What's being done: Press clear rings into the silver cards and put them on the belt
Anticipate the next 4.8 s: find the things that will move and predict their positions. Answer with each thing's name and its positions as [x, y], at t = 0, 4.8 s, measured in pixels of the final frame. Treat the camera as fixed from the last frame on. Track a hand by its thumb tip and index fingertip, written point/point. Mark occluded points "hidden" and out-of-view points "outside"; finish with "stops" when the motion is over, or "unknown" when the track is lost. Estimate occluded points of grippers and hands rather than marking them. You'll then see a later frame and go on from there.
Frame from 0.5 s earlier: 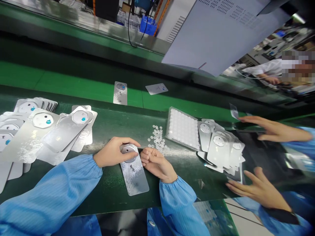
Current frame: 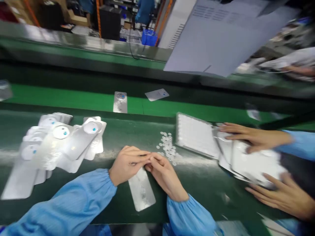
right hand: [151, 158]/[148, 161] [245, 163]/[233, 162]

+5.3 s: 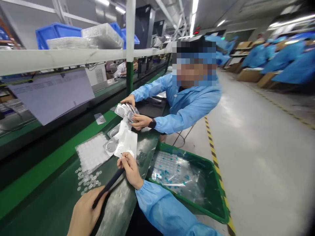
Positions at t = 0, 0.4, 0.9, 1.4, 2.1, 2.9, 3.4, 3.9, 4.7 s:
stack of silver cards: [109, 186] [111, 196] [109, 185] [134, 151] [137, 141] [134, 169] [136, 177] [137, 172] [155, 164]
right hand: [121, 156]/[120, 161] [115, 178]/[117, 178] [117, 163]/[119, 167] [145, 145]/[145, 148] [145, 136]/[146, 139] [137, 153]/[138, 155] [133, 157]/[132, 159] [130, 154]/[132, 157] [161, 150]/[164, 153]

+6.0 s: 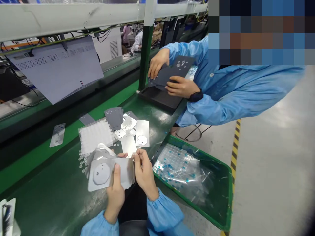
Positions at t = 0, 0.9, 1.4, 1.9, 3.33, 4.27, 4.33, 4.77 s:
stack of silver cards: [111, 174] [135, 193] [113, 173] [118, 160] hidden hidden hidden hidden
silver card with blue lens film: [58, 134] [58, 134] [58, 134] [58, 134] [58, 134] outside outside [49, 221]
left hand: [118, 165]/[115, 153] [129, 195]/[142, 179] [121, 162]/[117, 159] [126, 161]/[125, 149] [143, 102]/[141, 101] [0, 171]/[3, 171] [4, 180]/[8, 175] [25, 216]/[40, 208]
right hand: [137, 154]/[134, 156] [168, 175]/[164, 176] [147, 143]/[146, 144] [139, 158]/[135, 162] [153, 141]/[149, 144] unknown

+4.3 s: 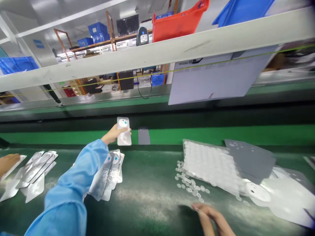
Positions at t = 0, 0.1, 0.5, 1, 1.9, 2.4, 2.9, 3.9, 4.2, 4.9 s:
silver card with blue lens film: [124, 131] [127, 141] [133, 185] [148, 198] [142, 191] [164, 209] stops
silver card with grey back: [144, 136] [144, 136] [144, 136] [145, 135] [151, 132] [288, 183] outside hidden hidden hidden
left hand: [131, 129]/[129, 128] [135, 137]/[132, 134] [137, 172]/[140, 173] unknown

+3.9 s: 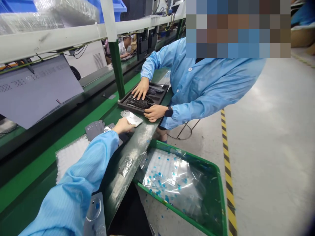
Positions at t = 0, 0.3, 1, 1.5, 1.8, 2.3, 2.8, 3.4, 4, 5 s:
silver card with blue lens film: [95, 216] [95, 216] [95, 216] [95, 216] [108, 218] [97, 227] outside outside outside outside
silver card with round camera plate: [131, 119] [134, 120] [130, 125] [130, 125] [130, 125] hidden hidden hidden hidden hidden
silver card with round camera plate: hidden hidden [110, 135] [118, 127] [123, 123] hidden hidden hidden hidden hidden
left hand: [138, 123]/[135, 124] [138, 129]/[140, 119] [111, 138]/[116, 130] unknown
right hand: [144, 103]/[142, 107] [146, 105]/[147, 113] [137, 125]/[139, 126] [124, 132]/[124, 139] [114, 181]/[115, 192] outside outside outside outside [100, 215]/[95, 205]

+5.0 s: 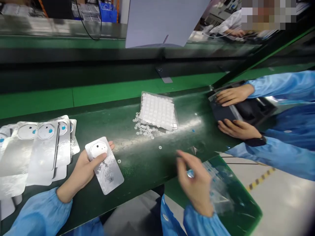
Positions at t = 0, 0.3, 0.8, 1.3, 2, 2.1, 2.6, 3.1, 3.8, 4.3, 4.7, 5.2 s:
silver card with blue lens film: [104, 165] [101, 164] [107, 164] [115, 167] [114, 168] [115, 168] [115, 168] [117, 169] [117, 166] stops
small clear ring: [119, 161] [119, 160] [118, 158] [118, 156] [118, 156] [119, 156] [119, 157] [116, 154] [117, 152] [113, 151] [115, 153] hidden
left hand: [109, 152]/[107, 140] [104, 149]/[99, 135] [109, 156]/[94, 134] [113, 162]/[117, 159] [110, 159]/[114, 167] [111, 161]/[116, 162] [113, 163]/[114, 152] [111, 165]/[92, 135] [110, 163]/[97, 136] [108, 160]/[105, 139] [110, 162]/[104, 139] [111, 163]/[114, 155]
right hand: [180, 164]/[176, 154] [121, 180]/[117, 166] [131, 186]/[130, 189] [119, 162]/[107, 162] [113, 159]/[115, 163] [112, 159]/[115, 163] [110, 160]/[114, 163] [107, 157]/[112, 161] [106, 156]/[110, 147] [112, 154]/[106, 149] [111, 154]/[108, 155] [106, 161]/[111, 162]

